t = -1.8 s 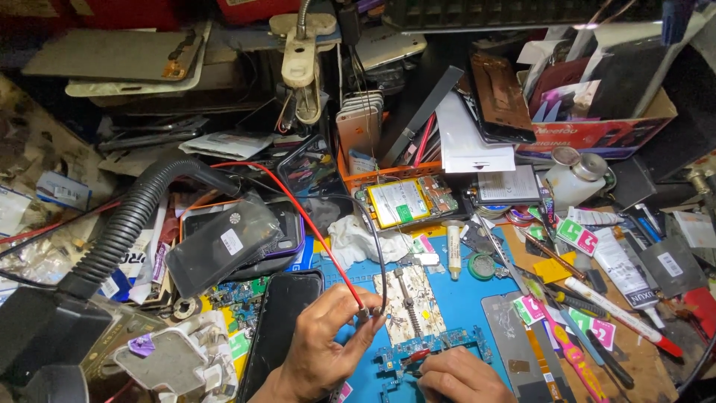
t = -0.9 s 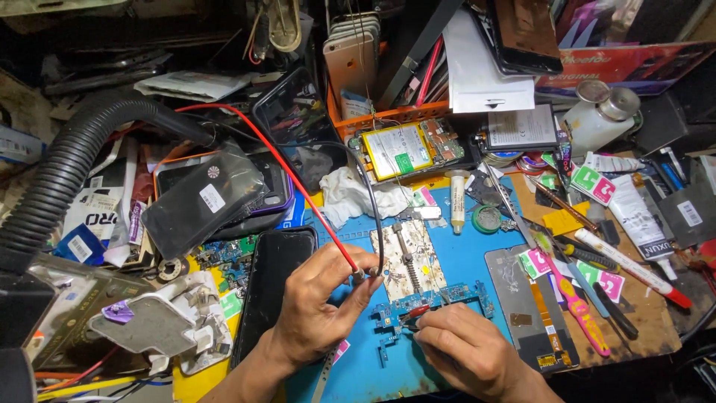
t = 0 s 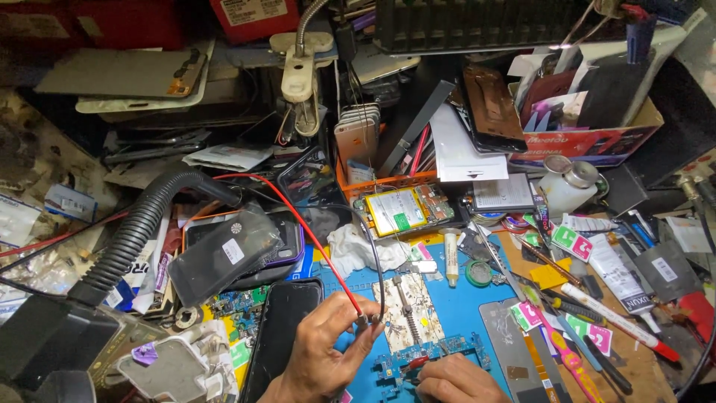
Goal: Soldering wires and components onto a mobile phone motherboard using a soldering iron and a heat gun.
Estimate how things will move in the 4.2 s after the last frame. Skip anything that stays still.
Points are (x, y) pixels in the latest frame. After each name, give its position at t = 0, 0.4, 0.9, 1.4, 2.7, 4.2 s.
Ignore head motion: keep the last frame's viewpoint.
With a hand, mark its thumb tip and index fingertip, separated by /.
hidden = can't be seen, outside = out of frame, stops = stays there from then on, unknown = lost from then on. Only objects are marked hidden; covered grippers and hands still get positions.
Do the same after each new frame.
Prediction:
red and black multimeter probes: (368, 321) (369, 321) (369, 320) (369, 320) (366, 316) (354, 304)
red and black alligator clip lead: (416, 365) (416, 364) (417, 364) (417, 366) (414, 362) (439, 283)
left hand: (380, 326)/(380, 312) (381, 327)/(381, 311) (381, 327)/(380, 312) (381, 328)/(380, 312) (378, 323)/(377, 311) (368, 309)/(364, 298)
right hand: outside/(413, 387) outside/(413, 387) (417, 399)/(415, 388) (417, 398)/(418, 382) (431, 373)/(423, 345) (474, 320)/(459, 299)

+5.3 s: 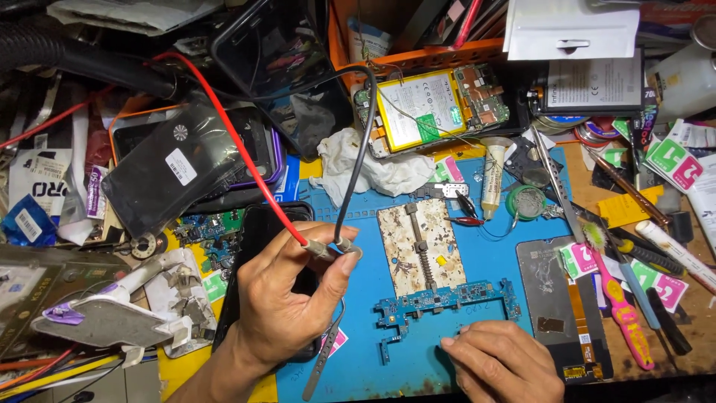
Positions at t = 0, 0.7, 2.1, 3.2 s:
red and black multimeter probes: (329, 247) (331, 242) (296, 208) (360, 237)
left hand: (349, 256)/(345, 241) (353, 261)/(348, 246) (314, 217)/(299, 186) (338, 272)/(323, 248)
right hand: (446, 360)/(444, 338) (459, 362)/(455, 348) outside outside

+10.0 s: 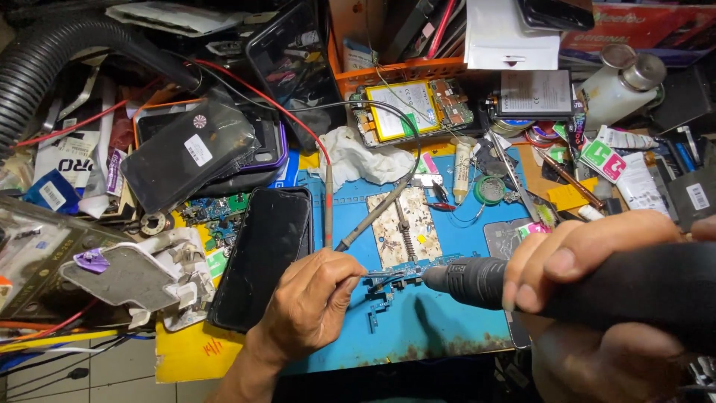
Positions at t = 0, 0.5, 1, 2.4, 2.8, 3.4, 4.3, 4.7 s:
metal tweezers: (369, 275) (366, 275) (367, 276) (347, 269) (338, 266) (351, 279) (356, 286) (358, 286)
black hot air gun: (593, 291) (571, 274) (576, 267) (580, 264) (585, 266) (572, 268) (573, 271) (571, 276)
left hand: (357, 280)/(360, 273) (354, 279)/(357, 273) (354, 283)/(358, 273) (320, 275)/(326, 267) (337, 274)/(318, 246) (368, 282)/(368, 267) (375, 288)/(376, 274) (377, 288)/(376, 276)
right hand: (662, 356)/(579, 262) (571, 321)/(520, 251) (554, 306)/(535, 239) (563, 306)/(575, 228) (559, 300)/(528, 245) (556, 310)/(508, 249) (538, 314)/(581, 232) (561, 282)/(492, 262)

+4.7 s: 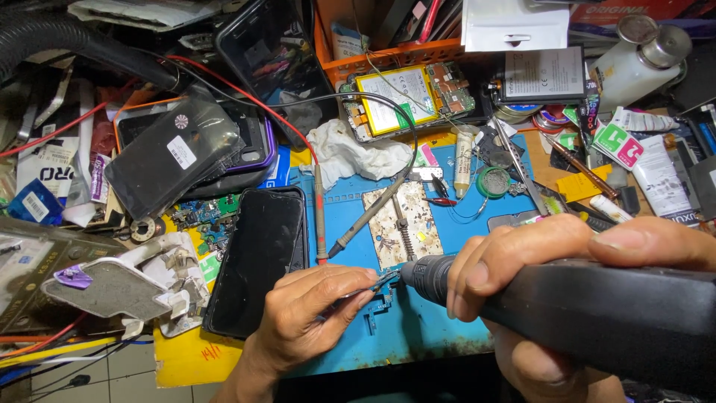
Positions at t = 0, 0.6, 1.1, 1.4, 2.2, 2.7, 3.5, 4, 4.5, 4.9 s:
black hot air gun: (582, 307) (578, 309) (600, 322) (614, 331) (577, 328) (556, 321) (542, 321) stops
left hand: (371, 297)/(370, 284) (373, 297)/(371, 284) (383, 301)/(384, 286) (384, 290)/(388, 279) stops
right hand: (569, 321)/(490, 281) (535, 364)/(497, 277) (560, 386)/(501, 283) (557, 386)/(534, 290) (502, 354)/(590, 274) (513, 385)/(471, 282) (539, 361)/(482, 288) (521, 378)/(485, 282) (541, 357)/(483, 285) (521, 391)/(482, 278)

